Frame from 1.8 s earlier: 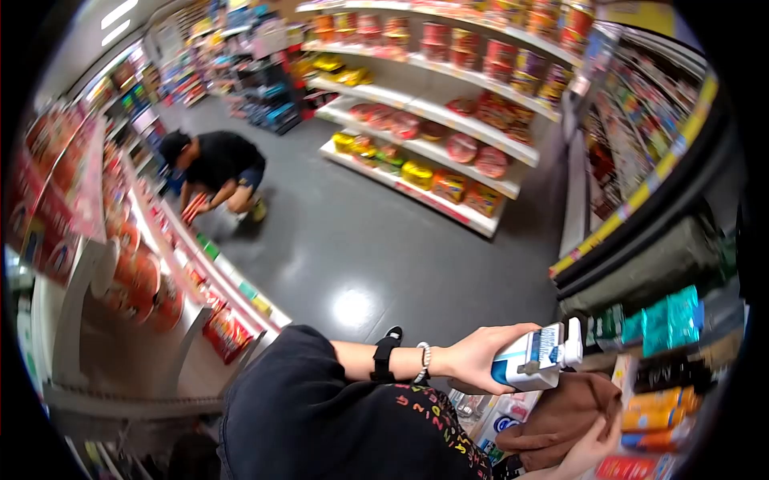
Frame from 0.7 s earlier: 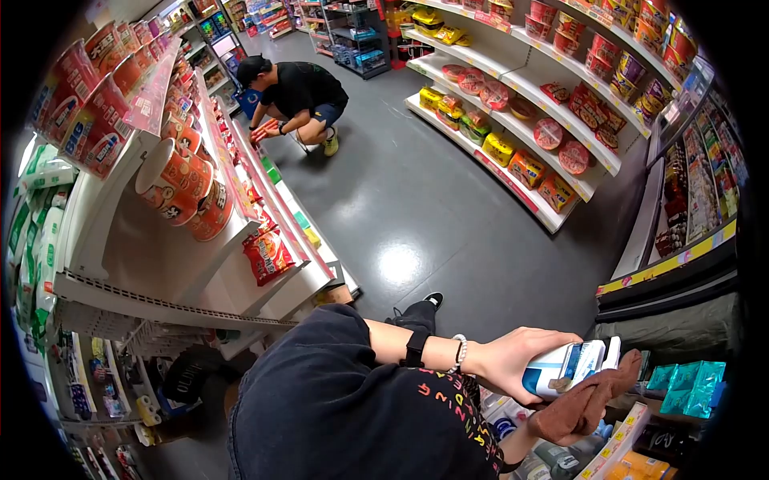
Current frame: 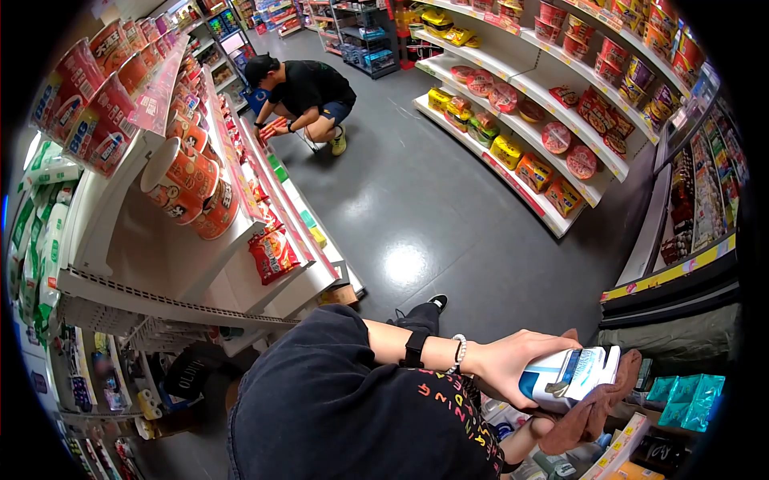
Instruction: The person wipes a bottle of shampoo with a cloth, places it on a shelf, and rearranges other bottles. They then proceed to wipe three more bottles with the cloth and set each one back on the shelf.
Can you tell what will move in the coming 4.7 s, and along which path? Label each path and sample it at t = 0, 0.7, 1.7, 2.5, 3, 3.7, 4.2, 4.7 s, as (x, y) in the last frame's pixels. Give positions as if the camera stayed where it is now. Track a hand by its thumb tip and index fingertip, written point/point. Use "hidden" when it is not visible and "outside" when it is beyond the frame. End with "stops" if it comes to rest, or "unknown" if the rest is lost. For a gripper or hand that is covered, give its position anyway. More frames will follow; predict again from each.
white pump shampoo bottle with blue label: (565, 377) (555, 378) (542, 355) (538, 346) (526, 352) (533, 369) (545, 363) (531, 361)
brown cloth: (591, 408) (600, 384) (598, 369) (570, 380) (580, 360) (559, 423) (573, 370) (580, 364)
left hand: (532, 402)/(581, 344) (517, 401)/(571, 343) (521, 383)/(559, 314) (518, 372)/(552, 310) (508, 367)/(553, 310) (517, 384)/(559, 324) (529, 378)/(556, 342) (531, 374)/(557, 337)
right hand: (561, 418)/(592, 386) (558, 409)/(588, 373) (598, 370)/(608, 321) (543, 392)/(589, 353) (563, 354)/(570, 338) (528, 403)/(562, 387) (538, 390)/(570, 372) (549, 383)/(577, 371)

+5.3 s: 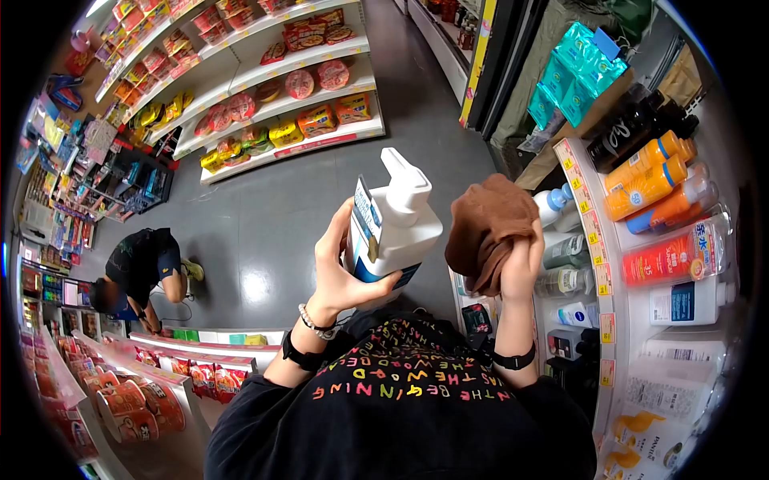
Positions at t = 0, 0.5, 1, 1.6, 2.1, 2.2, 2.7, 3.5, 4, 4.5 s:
white pump shampoo bottle with blue label: (392, 238) (402, 282) (420, 273) (454, 255) (432, 293) (418, 290) (386, 272) (377, 273) (353, 230) (365, 261)
brown cloth: (489, 230) (469, 249) (431, 212) (468, 200) (474, 229) (484, 232) (449, 201) (444, 242) (384, 263) (498, 278)
left hand: (395, 270)/(360, 194) (382, 311)/(393, 231) (418, 308)/(413, 223) (451, 288)/(427, 215) (419, 351)/(439, 271) (408, 346)/(436, 268) (373, 316)/(396, 246) (351, 288)/(369, 248) (371, 248)/(373, 223) (392, 304)/(359, 238)
right hand: (516, 219)/(510, 194) (473, 253)/(461, 218) (438, 259)/(481, 212) (454, 268)/(523, 231) (497, 262)/(477, 233) (491, 246)/(463, 228) (461, 195)/(449, 186) (466, 224)/(453, 206) (373, 313)/(371, 299) (505, 275)/(504, 234)

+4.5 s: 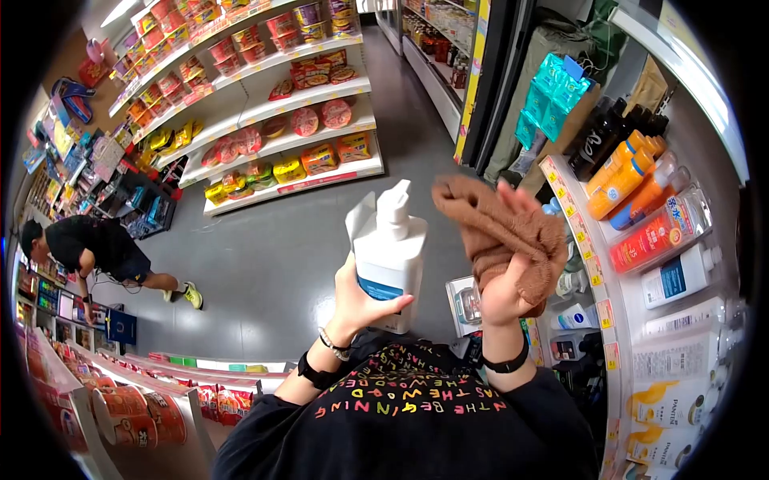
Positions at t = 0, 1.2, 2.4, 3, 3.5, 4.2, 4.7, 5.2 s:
white pump shampoo bottle with blue label: (387, 258) (450, 259) (461, 259) (451, 268) (461, 297) (479, 294) (475, 282) (451, 287)
brown cloth: (502, 238) (508, 245) (494, 288) (597, 273) (524, 273) (533, 286) (509, 295) (513, 294)
left hand: (411, 294)/(380, 240) (461, 299)/(432, 226) (471, 293)/(442, 223) (455, 316)/(444, 252) (449, 333)/(459, 270) (481, 334)/(474, 271) (483, 312)/(465, 245) (461, 297)/(449, 268)
right hand: (507, 234)/(502, 205) (508, 238)/(516, 220) (487, 297)/(492, 267) (595, 277)/(606, 259) (512, 266)/(506, 253) (530, 275)/(523, 271) (513, 284)/(516, 277) (558, 254)/(541, 243)

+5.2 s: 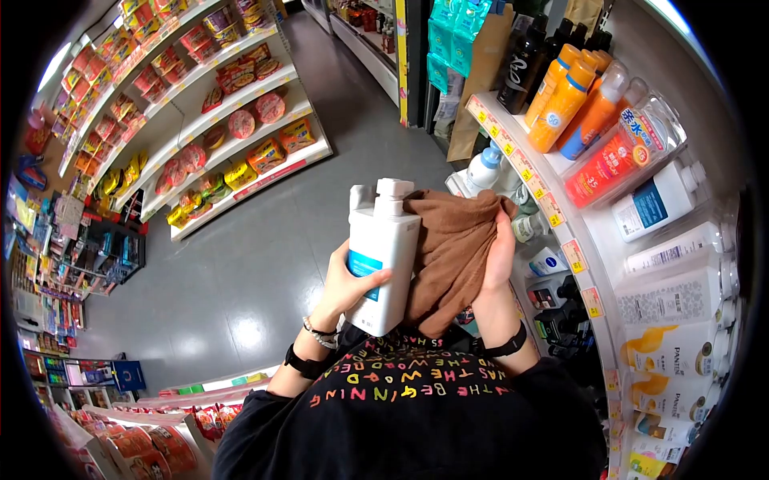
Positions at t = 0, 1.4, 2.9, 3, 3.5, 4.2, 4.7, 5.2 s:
white pump shampoo bottle with blue label: (381, 262) (355, 283) (373, 336) (375, 334) (403, 324) (362, 220) (413, 208) (438, 232)
brown cloth: (452, 256) (423, 252) (415, 282) (411, 281) (421, 268) (444, 303) (447, 306) (497, 317)
left hand: (391, 270)/(377, 241) (324, 303)/(358, 221) (345, 378)/(382, 304) (349, 375)/(386, 301) (384, 355)/(409, 292) (383, 282)/(350, 207) (392, 264)/(367, 183) (427, 280)/(445, 220)
right hand: (497, 200)/(473, 192) (403, 262)/(394, 235) (406, 299)/(392, 276) (403, 301)/(388, 278) (416, 273)/(400, 250) (433, 290)/(430, 242) (439, 286)/(444, 220) (494, 297)/(498, 258)

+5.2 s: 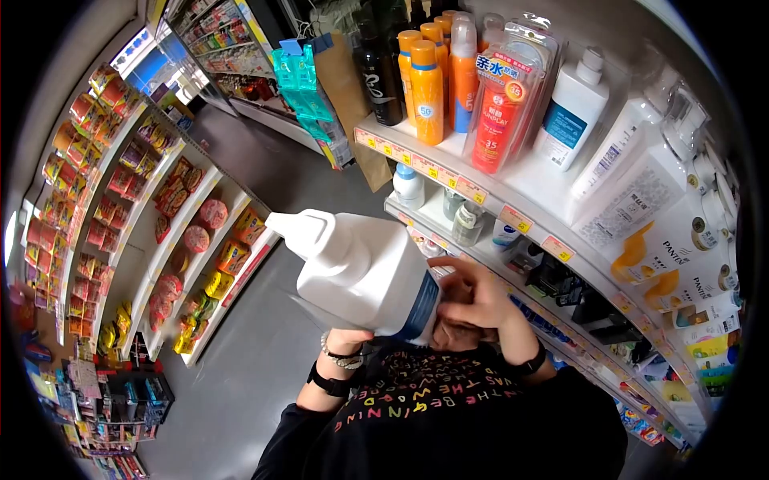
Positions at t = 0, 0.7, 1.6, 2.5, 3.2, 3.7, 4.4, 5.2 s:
white pump shampoo bottle with blue label: (364, 275) (406, 273) (492, 165) (499, 197) (569, 130) (580, 144) (567, 144) (567, 144)
brown cloth: (455, 319) (462, 272) (478, 342) (509, 301) (519, 335) (525, 339) (520, 333) (470, 297)
left hand: (370, 321)/(371, 258) (423, 306)/(401, 256) (477, 174)/(478, 148) (500, 211)/(484, 168) (576, 155)/(557, 105) (586, 145)/(568, 109) (577, 198)/(557, 119) (454, 316)/(467, 296)
right hand: (442, 303)/(429, 268) (472, 246)/(467, 246) (477, 320)/(484, 324) (483, 298)/(497, 288) (518, 324)/(524, 316) (523, 330)/(528, 324) (517, 324)/(523, 313) (493, 295)/(502, 266)

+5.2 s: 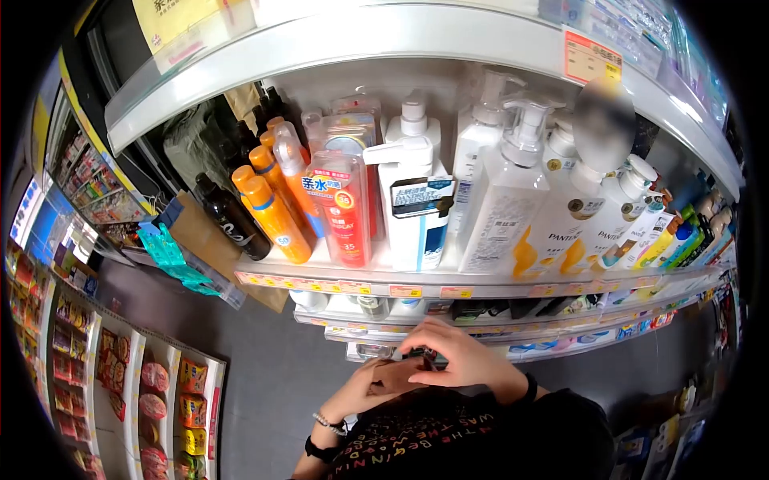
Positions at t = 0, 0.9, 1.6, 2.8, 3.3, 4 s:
white pump shampoo bottle with blue label: (416, 206) (416, 206) (416, 206) (370, 215) (371, 411) (328, 325)
brown cloth: (400, 376) (350, 373) (338, 366) (335, 374) (329, 382) (320, 382)
left hand: (399, 391)/(401, 370) (332, 395)/(342, 372) (322, 386)/(334, 361) (317, 392)/(323, 368) (316, 393)/(330, 366) (338, 361)/(340, 339)
right hand: (414, 372)/(407, 348) (483, 83)/(497, 52) (452, 96)/(475, 61) (320, 206)/(357, 139) (350, 391)/(348, 386) (310, 346)/(311, 334)

